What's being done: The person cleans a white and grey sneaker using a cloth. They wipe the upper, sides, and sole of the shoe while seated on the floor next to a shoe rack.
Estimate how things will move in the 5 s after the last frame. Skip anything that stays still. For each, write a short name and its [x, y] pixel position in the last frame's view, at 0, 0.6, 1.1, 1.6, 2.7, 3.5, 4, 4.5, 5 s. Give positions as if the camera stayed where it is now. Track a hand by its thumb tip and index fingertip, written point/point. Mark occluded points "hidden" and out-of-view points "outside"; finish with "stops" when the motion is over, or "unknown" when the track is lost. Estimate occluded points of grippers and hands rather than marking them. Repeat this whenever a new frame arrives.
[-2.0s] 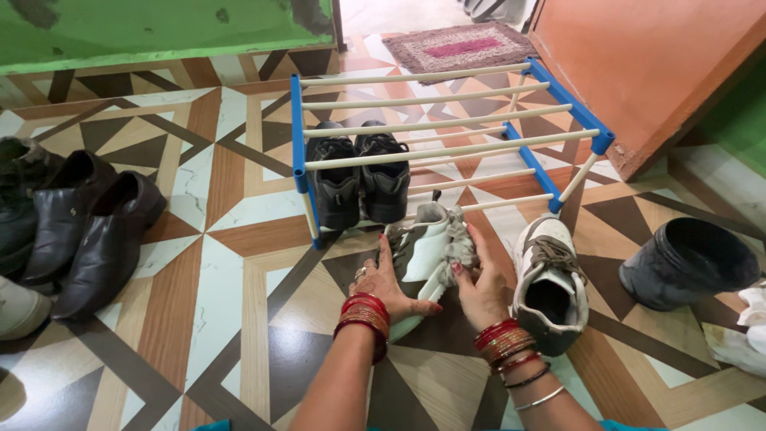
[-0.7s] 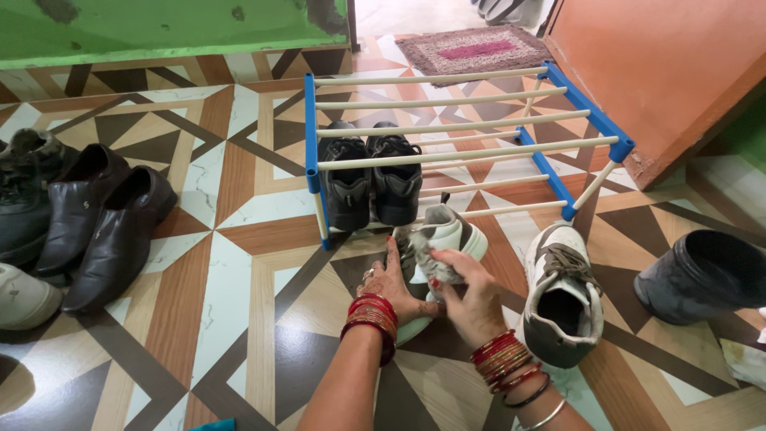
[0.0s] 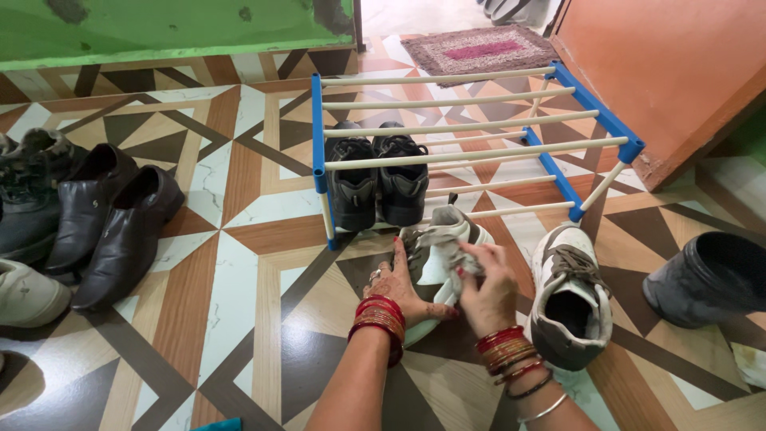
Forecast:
grey cleaning cloth: [452, 250] [423, 256] [456, 238] [455, 221] [423, 247] [466, 216] [445, 233] [425, 261] [442, 239]
right hand: [467, 269]/[464, 245] [450, 270]/[441, 248] [450, 263]/[456, 257] [458, 229]/[466, 220] [436, 269]/[439, 254] [471, 234]/[474, 219] [452, 253]/[451, 240] [443, 276]/[429, 256] [448, 254]/[444, 244]

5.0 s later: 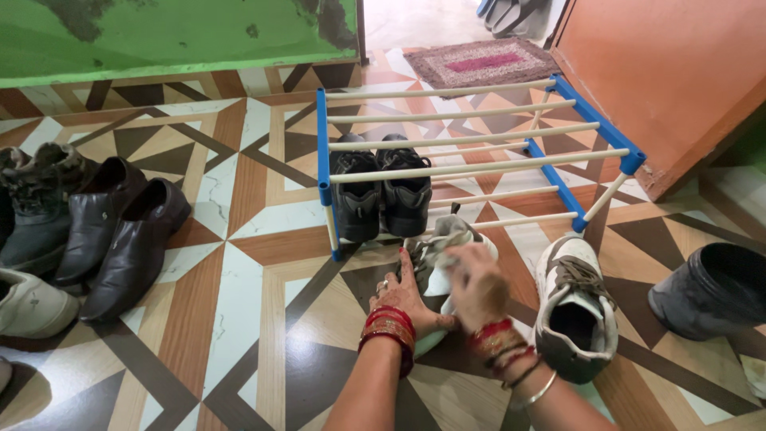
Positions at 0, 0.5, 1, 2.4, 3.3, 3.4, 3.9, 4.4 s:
grey cleaning cloth: [446, 250] [454, 234] [457, 240] [484, 244] [461, 292] [488, 273] [463, 296] [471, 280]
right hand: [452, 265]/[448, 255] [463, 250]/[458, 235] [463, 261]/[456, 247] [487, 249]/[490, 240] [470, 301]/[465, 288] [491, 274]/[485, 264] [469, 307]/[463, 294] [479, 286]/[470, 279]

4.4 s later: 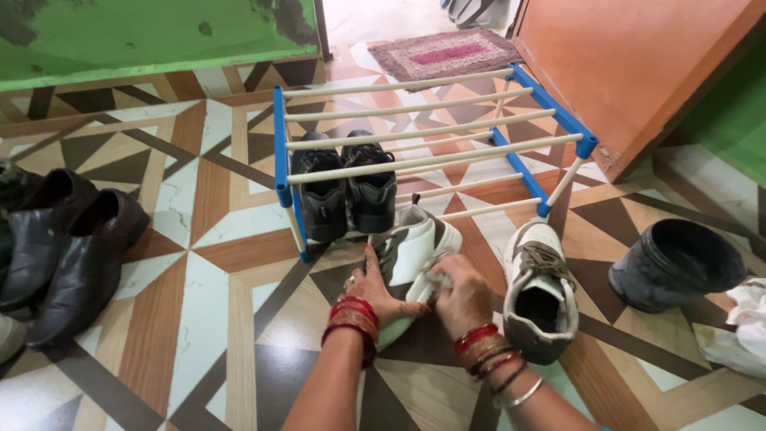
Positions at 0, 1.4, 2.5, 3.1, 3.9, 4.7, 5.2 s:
white and grey sneaker: [406, 268] [406, 269] [428, 298] [412, 295] [378, 297] [371, 300] [364, 295]
grey cleaning cloth: [437, 272] [453, 236] [474, 254] [510, 247] [448, 266] [435, 270] [398, 240]
left hand: [425, 314]/[362, 241] [431, 318]/[366, 240] [439, 284]/[429, 255] [399, 257]/[381, 249] [391, 278]/[352, 248] [399, 292]/[362, 269] [397, 291]/[363, 270]
right hand: [445, 277]/[436, 270] [457, 234]/[457, 228] [475, 259]/[484, 237] [499, 256]/[513, 231] [466, 271]/[461, 255] [445, 282]/[437, 267] [415, 247]/[410, 243]

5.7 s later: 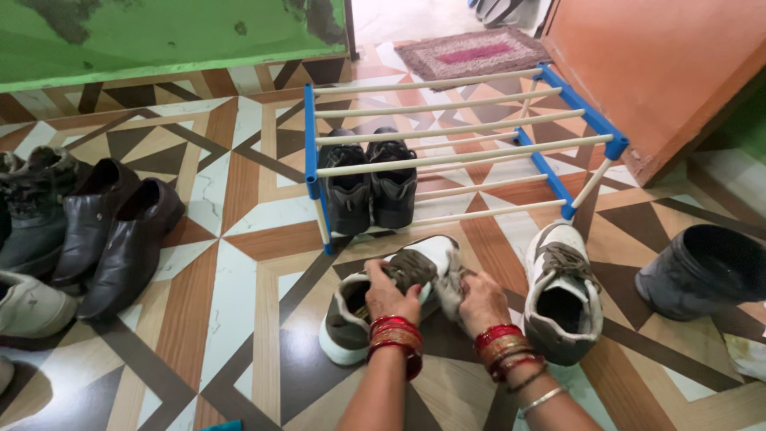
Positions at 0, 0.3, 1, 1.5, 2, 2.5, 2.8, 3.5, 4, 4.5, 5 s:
grey cleaning cloth: [451, 284] [446, 250] [434, 268] [447, 233] [441, 248] [466, 280] [444, 245] [395, 252] [437, 233] [435, 234] [354, 261]
left hand: [418, 285]/[385, 263] [421, 286]/[385, 264] [419, 286]/[385, 263] [419, 283]/[383, 261] [420, 286]/[387, 264] [422, 290]/[379, 255] [428, 318]/[392, 266] [434, 320]/[400, 285] [428, 335]/[414, 283] [424, 334]/[406, 280] [426, 326]/[409, 295]
right hand: [468, 282]/[465, 282] [457, 237]/[463, 237] [445, 286]/[444, 261] [443, 247]/[438, 229] [437, 273]/[427, 252] [484, 289]/[464, 266] [460, 261]/[448, 231] [415, 269]/[392, 267] [451, 226]/[442, 218] [447, 239]/[433, 230] [380, 270]/[366, 273]

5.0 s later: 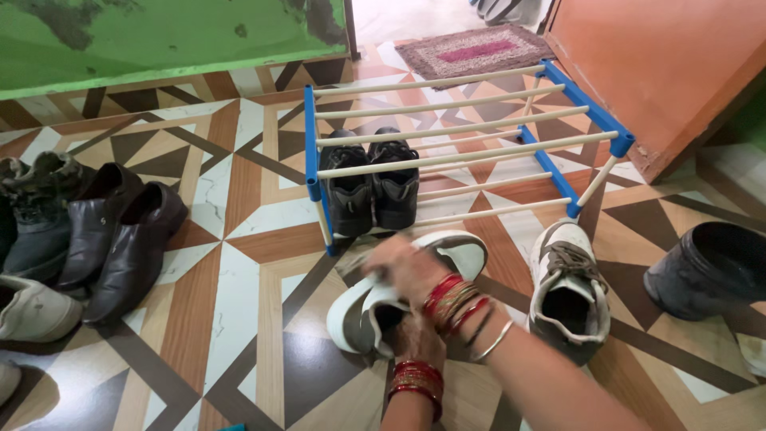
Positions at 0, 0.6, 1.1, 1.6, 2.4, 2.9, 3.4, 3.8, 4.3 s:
grey cleaning cloth: [359, 263] [429, 248] [460, 235] [463, 264] [464, 237] [459, 240] [455, 242] [454, 267] [456, 240]
left hand: [431, 329]/[414, 297] [423, 325]/[403, 268] [427, 322]/[409, 269] [427, 321]/[408, 267] [425, 316]/[408, 267] [425, 296]/[396, 259] stops
right hand: [386, 272]/[372, 275] [448, 254]/[434, 236] [462, 244]/[449, 226] [478, 272]/[466, 257] [473, 240]/[460, 226] [469, 238]/[456, 230] [460, 241]/[452, 236] [457, 282]/[447, 270] [461, 249]/[456, 239]

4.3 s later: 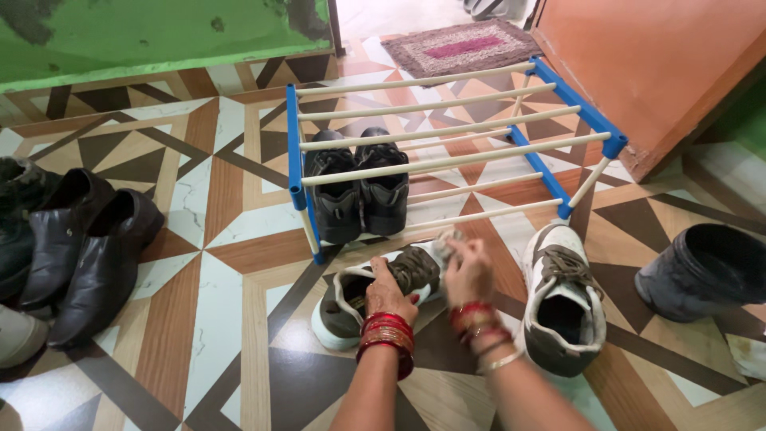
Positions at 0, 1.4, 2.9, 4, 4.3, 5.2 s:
white and grey sneaker: [383, 290] [386, 284] [427, 283] [400, 298] [412, 282] [418, 293]
grey cleaning cloth: [446, 245] [449, 236] [464, 203] [413, 229] [406, 291] [439, 217]
left hand: [414, 298]/[382, 261] [410, 295]/[381, 257] [414, 253]/[390, 241] [382, 292]/[379, 310] [384, 292]/[389, 308] [420, 302]/[400, 316]
right hand: [452, 254]/[447, 244] [464, 249]/[457, 227] [475, 235]/[477, 217] [422, 247]/[409, 227] [406, 323]/[399, 303] [449, 220]/[444, 210]

